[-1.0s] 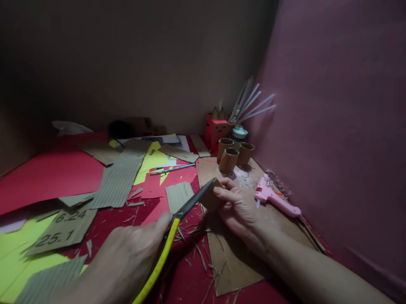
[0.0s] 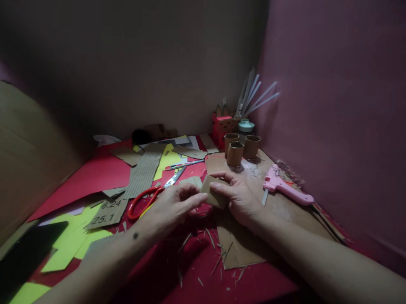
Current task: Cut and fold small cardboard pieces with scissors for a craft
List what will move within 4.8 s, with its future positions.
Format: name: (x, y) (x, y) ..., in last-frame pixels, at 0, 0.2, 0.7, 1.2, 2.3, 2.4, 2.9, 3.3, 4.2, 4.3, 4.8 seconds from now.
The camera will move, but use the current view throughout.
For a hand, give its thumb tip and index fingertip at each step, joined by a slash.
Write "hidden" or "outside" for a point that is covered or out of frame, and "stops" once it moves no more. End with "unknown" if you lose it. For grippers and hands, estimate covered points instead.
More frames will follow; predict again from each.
small folded cardboard piece: (215, 192) (211, 188) (204, 187) (195, 192) (205, 192) (206, 191) (204, 191) (207, 185) (201, 196) stops
left hand: (207, 193)/(202, 203) (207, 191)/(203, 199) (199, 191)/(195, 201) (204, 197)/(199, 183) (189, 200)/(195, 207) (190, 200)/(195, 206) (193, 205)/(191, 208) (197, 201)/(199, 204) (195, 192)/(189, 195) (196, 191)/(190, 195) (202, 193)/(189, 191)
right hand: (211, 184)/(212, 176) (221, 171)/(213, 173) (218, 174)/(205, 175) (212, 191)/(203, 182) (218, 201)/(206, 164) (217, 203)/(207, 161) (214, 180)/(208, 164) (214, 179)/(210, 178) (213, 196)/(196, 182) (207, 203)/(195, 180) (205, 201)/(198, 184)

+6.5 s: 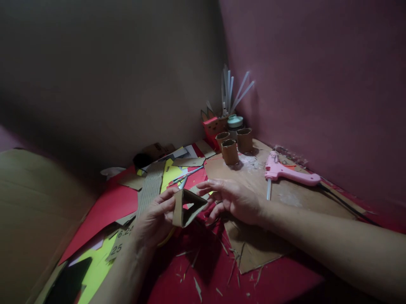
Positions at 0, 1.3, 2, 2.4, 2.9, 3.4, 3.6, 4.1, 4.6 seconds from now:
small folded cardboard piece: (189, 208) (198, 201) (193, 204) (210, 177) (218, 179) (216, 187) (215, 187) (213, 191) (214, 191)
left hand: (180, 200)/(180, 194) (194, 204)/(197, 199) (190, 201)/(192, 197) (209, 211)/(213, 194) outside outside outside/(285, 299) (167, 297)/(167, 273) outside
right hand: (206, 183)/(201, 190) (204, 193)/(205, 200) (201, 204)/(201, 178) (214, 172)/(211, 160) (217, 171)/(213, 161) (216, 177)/(212, 165) (216, 177)/(213, 165) (215, 177)/(212, 170) (217, 179)/(214, 173)

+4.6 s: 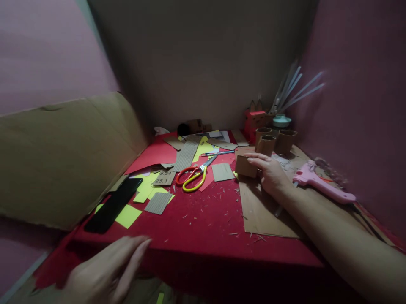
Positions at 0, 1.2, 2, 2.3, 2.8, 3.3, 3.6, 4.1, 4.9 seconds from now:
small folded cardboard piece: (246, 165) (229, 168) (237, 156) (244, 160) stops
left hand: (155, 251)/(160, 238) (226, 179)/(233, 154) (206, 160)/(204, 146) (199, 159)/(199, 155) (206, 175)/(210, 169) (206, 176)/(210, 170) (174, 163)/(182, 154) (149, 162)/(156, 161) (187, 157)/(185, 153)
right hand: (248, 161)/(246, 156) (232, 183)/(230, 163) (237, 166)/(245, 151) (239, 166)/(253, 148) (245, 164)/(257, 147) (248, 162)/(253, 147) (240, 176)/(229, 173) (238, 176)/(230, 176) (238, 177)/(230, 178)

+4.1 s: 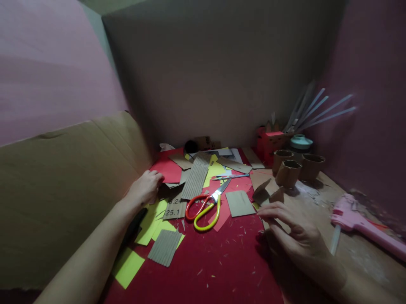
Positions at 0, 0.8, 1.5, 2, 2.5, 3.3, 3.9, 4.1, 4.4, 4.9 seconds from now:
long corrugated cardboard strip: (197, 176) (197, 176) (207, 168) (204, 163) (344, 230) (323, 264) (336, 276) hidden (330, 254) (329, 262)
left hand: (155, 186)/(163, 184) (197, 179)/(195, 173) (200, 173)/(197, 169) (201, 162)/(198, 161) (263, 222)/(259, 207) (268, 220)/(263, 207) (256, 221)/(256, 216) (255, 211)/(257, 193) (260, 212)/(258, 199) (251, 200)/(245, 187)
right hand: (270, 219)/(260, 220) (269, 219)/(259, 220) (270, 221)/(257, 221) (270, 222)/(257, 222) (276, 205)/(267, 188) (266, 221)/(284, 240) (274, 243)/(257, 241) (283, 227)/(264, 203) (273, 229)/(260, 201) (273, 219)/(259, 203)

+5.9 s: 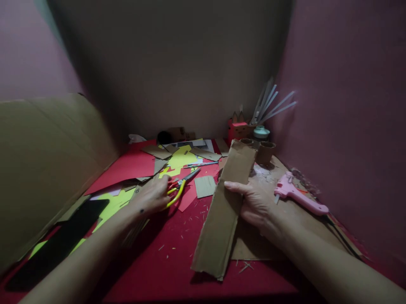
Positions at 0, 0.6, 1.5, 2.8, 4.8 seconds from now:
red and yellow handled scissors: hidden (184, 210) (201, 207) (206, 200) hidden
long corrugated cardboard strip: (226, 205) (233, 186) (239, 187) (238, 186) (219, 217)
right hand: (224, 184)/(225, 178) (234, 173)/(238, 167) (236, 174)/(236, 168) (237, 174)/(237, 165) (213, 204)/(206, 192)

